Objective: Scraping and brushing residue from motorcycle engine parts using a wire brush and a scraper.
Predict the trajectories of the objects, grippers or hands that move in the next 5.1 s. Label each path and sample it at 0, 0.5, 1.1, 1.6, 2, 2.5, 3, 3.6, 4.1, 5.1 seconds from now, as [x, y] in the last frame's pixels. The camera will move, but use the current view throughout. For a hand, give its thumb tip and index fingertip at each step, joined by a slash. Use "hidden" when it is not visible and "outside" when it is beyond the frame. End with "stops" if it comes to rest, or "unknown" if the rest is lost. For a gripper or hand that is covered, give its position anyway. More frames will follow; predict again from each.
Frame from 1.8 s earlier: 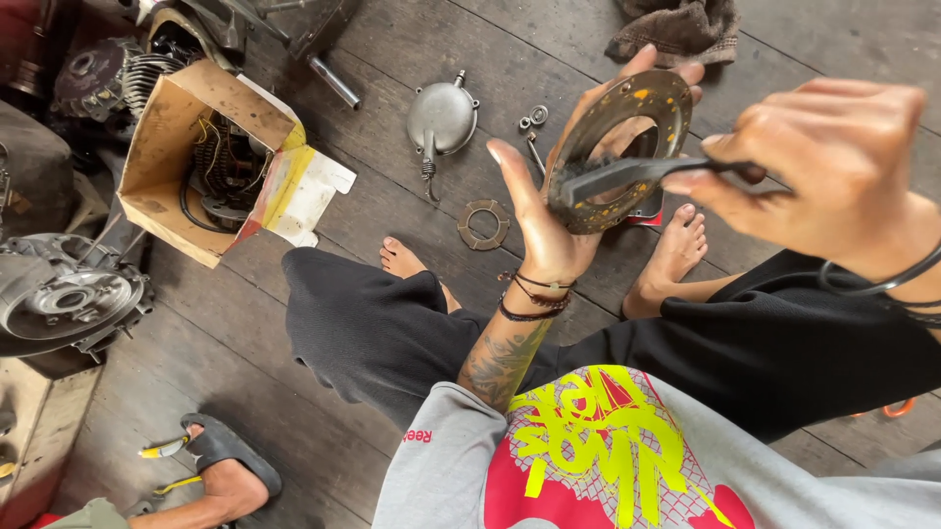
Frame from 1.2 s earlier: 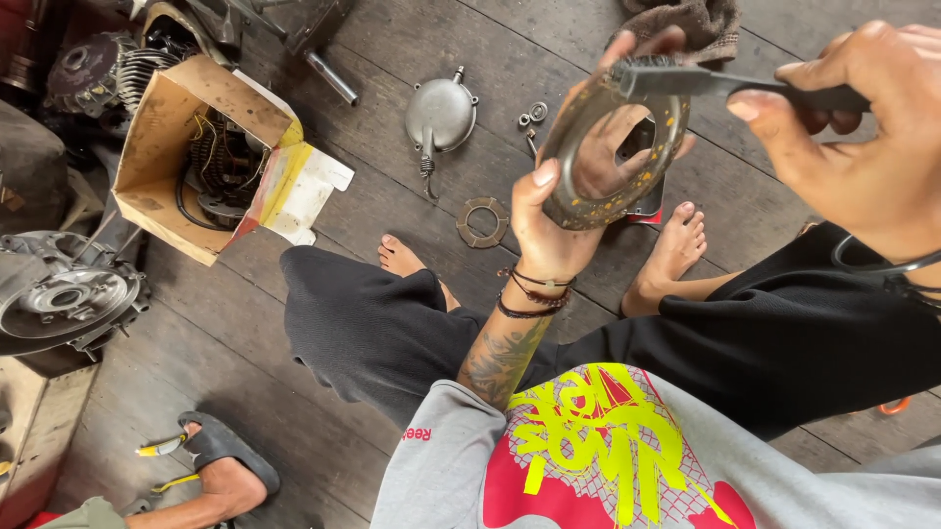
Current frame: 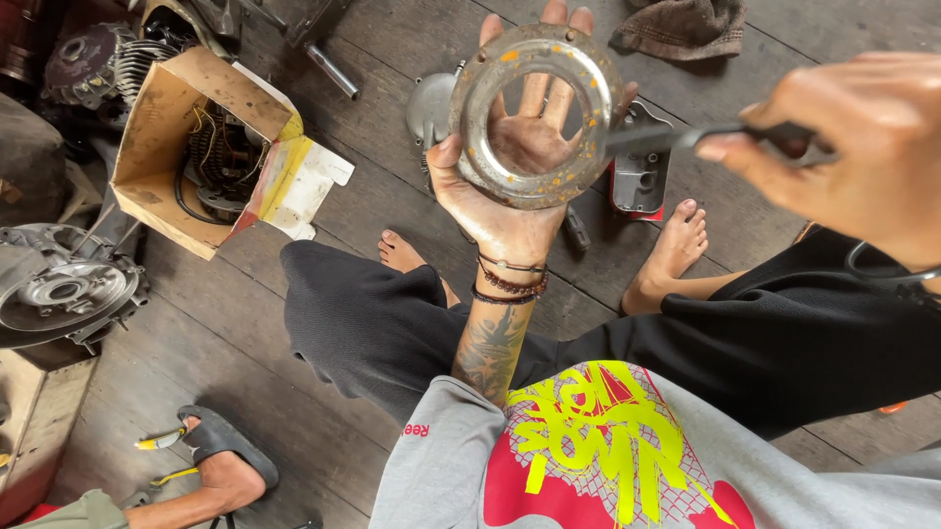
round metal ring plate: [537, 116] [542, 123] [553, 126] [585, 134] [655, 130] [615, 124] [626, 141] [626, 143] [612, 133] [525, 133]
dark-handled wire brush: [706, 135] [688, 167] [685, 175] [701, 154] [797, 88] [755, 27] [748, 61] [738, 74] [680, 130] [673, 104]
left hand: [452, 142]/[489, 21] [454, 148]/[493, 24] [464, 158]/[508, 25] [499, 121]/[551, 26] [551, 105]/[659, 58] [523, 107]/[637, 17] [574, 141]/[667, 61] [590, 136]/[675, 58] [571, 113]/[654, 36] [445, 155]/[479, 36]
right hand: [706, 136]/[770, 131] [706, 147]/[766, 146] [706, 152]/[759, 146] [704, 188]/[733, 116] [739, 106]/[764, 106] [763, 63]/[784, 10] [786, 62]/[798, 31] [757, 87]/[779, 50] [682, 115]/[693, 112] [697, 104]/[701, 92]

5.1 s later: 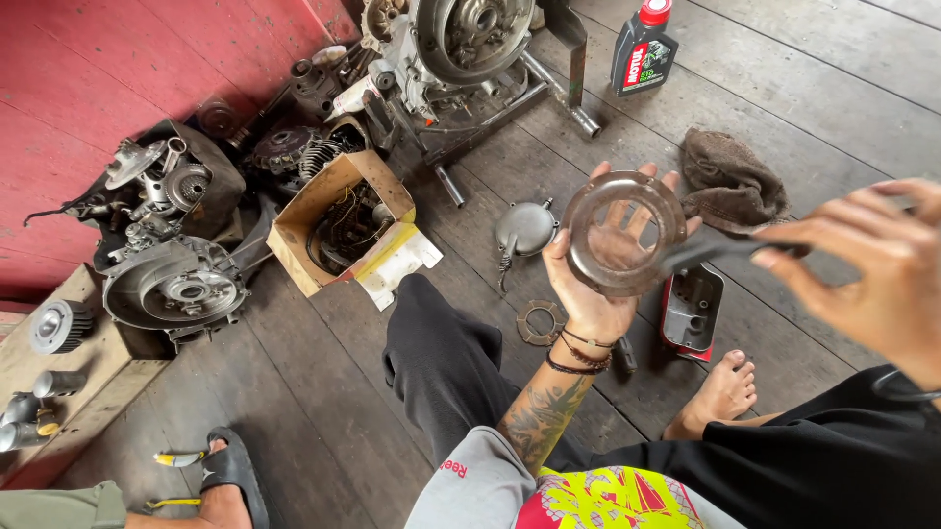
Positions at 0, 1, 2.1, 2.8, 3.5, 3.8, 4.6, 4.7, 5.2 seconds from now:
round metal ring plate: [625, 234] [627, 238] [647, 243] [660, 245] [689, 251] [700, 255] stops
dark-handled wire brush: [743, 247] [764, 244] [754, 273] [805, 227] [725, 261] [749, 257] [778, 244] [757, 274] [778, 245]
left hand: [564, 232]/[604, 164] [565, 238]/[607, 169] [581, 236]/[647, 170] [597, 247]/[668, 175] [641, 251]/[708, 188] [634, 251]/[733, 200] [638, 237]/[748, 213] stops
right hand: [762, 251]/[767, 243] [774, 254]/[788, 242] [782, 268]/[791, 258] [818, 235]/[837, 223] [755, 267]/[767, 253] [768, 260]/[784, 252] [788, 253]/[813, 237] [768, 267]/[788, 256] [799, 250]/[822, 239]

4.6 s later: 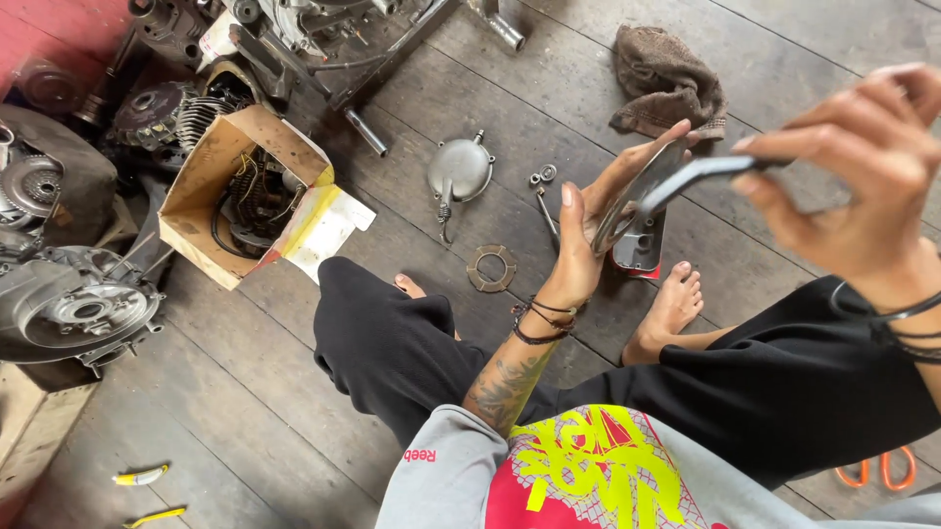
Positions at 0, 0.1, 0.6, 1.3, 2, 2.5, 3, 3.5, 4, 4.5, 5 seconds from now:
round metal ring plate: [638, 193] [639, 195] [635, 193] [631, 193] [577, 172] [595, 182] [579, 177] [590, 176] [589, 222] [606, 224] [607, 225]
dark-handled wire brush: [713, 166] [695, 201] [713, 167] [747, 133] [662, 219] [667, 210] [717, 170] [683, 212] [711, 180] [662, 211] [647, 211]
left hand: [565, 186]/[679, 138] [561, 189]/[678, 140] [563, 185]/[678, 133] [614, 220]/[666, 129] [528, 172]/[548, 98] [537, 174]/[572, 108] [511, 177]/[558, 102] [519, 170]/[586, 99] [529, 207]/[585, 152] [548, 200]/[618, 165] [563, 197]/[620, 161]
right hand: [724, 175]/[747, 153] [704, 193]/[724, 177] [734, 170]/[756, 153] [757, 133]/[779, 126] [682, 216]/[695, 205] [684, 215]/[692, 201] [725, 184]/[738, 177] [701, 214]/[710, 199] [715, 189]/[717, 170] [669, 210]/[661, 198] [678, 209]/[668, 196]

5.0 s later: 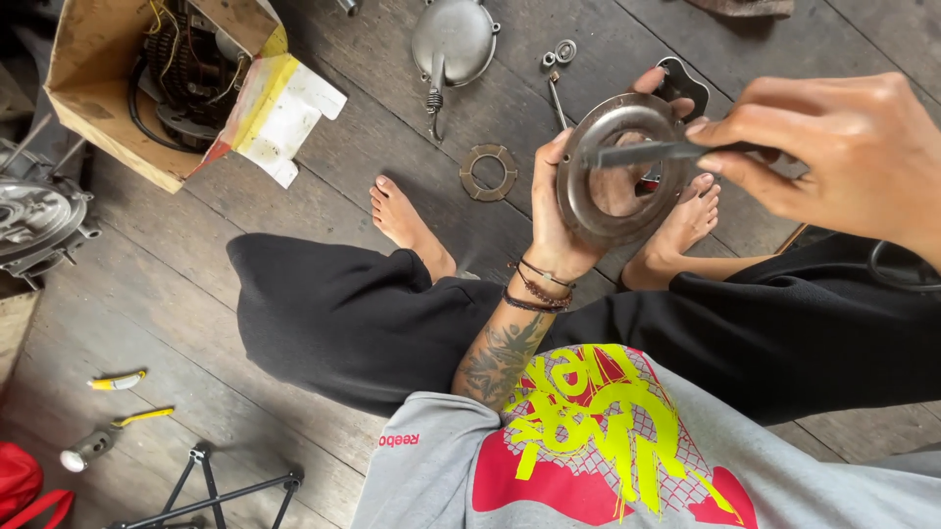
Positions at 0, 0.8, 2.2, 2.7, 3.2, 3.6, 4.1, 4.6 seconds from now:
round metal ring plate: [625, 169] [635, 140] [588, 142] [579, 164] [528, 170] [524, 163] [549, 180] [576, 189]
dark-handled wire brush: [679, 150] outside hidden [773, 32] [643, 144] [661, 122] [639, 174] [658, 153]
left hand: [572, 129]/[653, 77] [556, 110]/[654, 51] [509, 106]/[608, 20] [491, 125]/[610, 18] [468, 127]/[527, 49] [457, 123]/[512, 37] [478, 131]/[545, 56] [509, 148]/[587, 56]
right hand: [720, 150]/[711, 133] [825, 109]/[859, 36] unknown

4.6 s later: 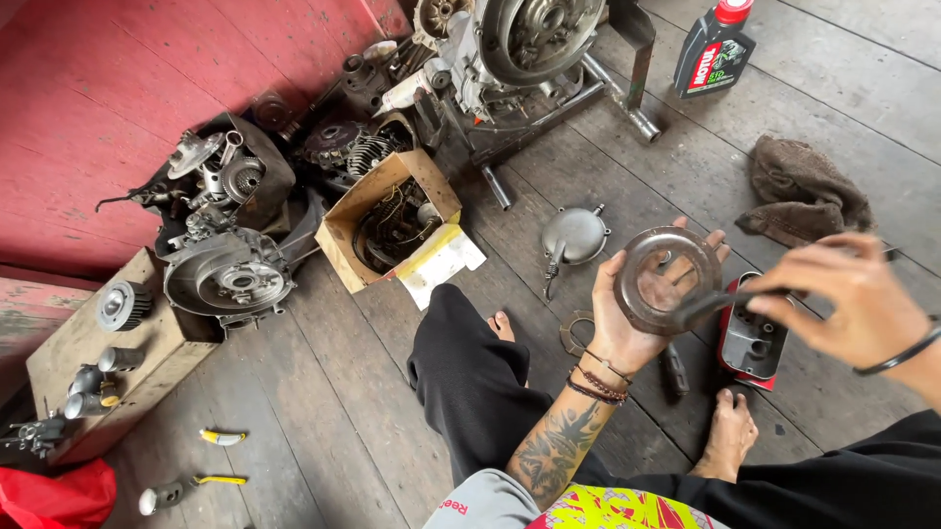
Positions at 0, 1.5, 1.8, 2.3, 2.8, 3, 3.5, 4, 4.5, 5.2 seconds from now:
round metal ring plate: [668, 281] [600, 269] [593, 303] [585, 303] [592, 308] stops
dark-handled wire brush: [735, 298] [818, 271] [829, 281] [831, 290] [828, 294] [830, 297] [845, 290] [834, 298] [831, 260] [729, 328]
round silver clutch cover with lever: [573, 237] [573, 237] [573, 237] [573, 237] [573, 237] [573, 237] [580, 216] [596, 221] [691, 246] [712, 272]
left hand: [622, 254]/[682, 216] [573, 260]/[587, 251] [584, 294]/[587, 289] [568, 315]/[563, 288] [576, 312]/[569, 283] [582, 280]/[568, 250] [556, 231]/[558, 240] [581, 247]/[578, 244] [662, 314]/[649, 257] [677, 362]/[657, 287]
right hand: [765, 306]/[759, 291] [838, 278]/[837, 262] [846, 286]/[843, 272] [843, 296]/[844, 282] [839, 300]/[837, 284] [842, 301]/[841, 289] [851, 297]/[857, 287] [841, 303]/[849, 295] [854, 275]/[849, 254] [783, 322]/[766, 307]

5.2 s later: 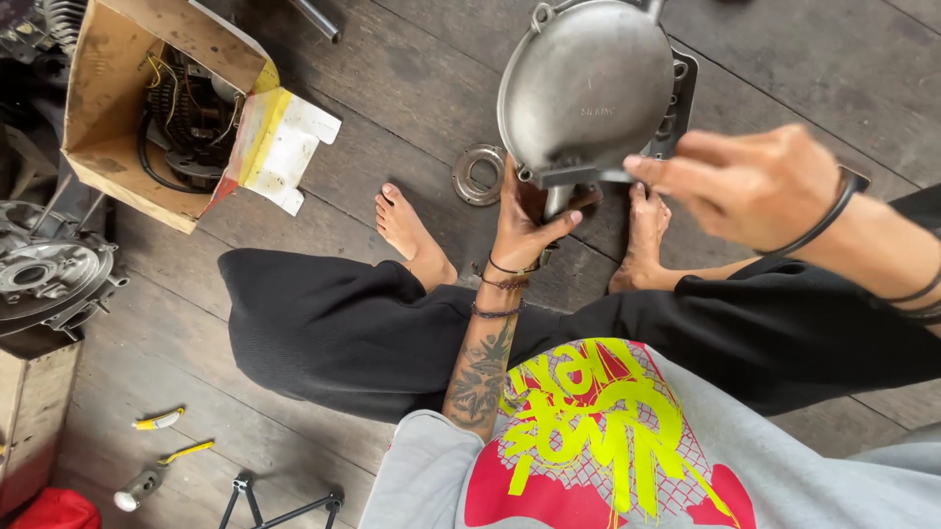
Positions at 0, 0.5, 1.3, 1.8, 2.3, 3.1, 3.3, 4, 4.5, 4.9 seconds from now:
dark-handled wire brush: [617, 175] [686, 72] [774, 25] [753, 24] [733, 24] [749, 24] [639, 216] [640, 138] [679, 93] [689, 85]
round silver clutch cover with lever: [587, 88] [594, 96] [629, 128] [626, 115] [617, 106] [605, 112] [599, 113] [542, 158] [552, 171] [548, 170]
left hand: [576, 220]/[528, 137] [580, 213]/[533, 144] [588, 224]/[587, 162] [588, 221]/[575, 161] [590, 227]/[560, 154] [519, 170]/[560, 123] [491, 123]/[570, 105] [450, 161]/[473, 149] [461, 166]/[494, 148] [462, 164]/[498, 141]
right hand: [678, 144]/[655, 131] [749, 50]/[709, 45] [652, 113]/[672, 103] unknown

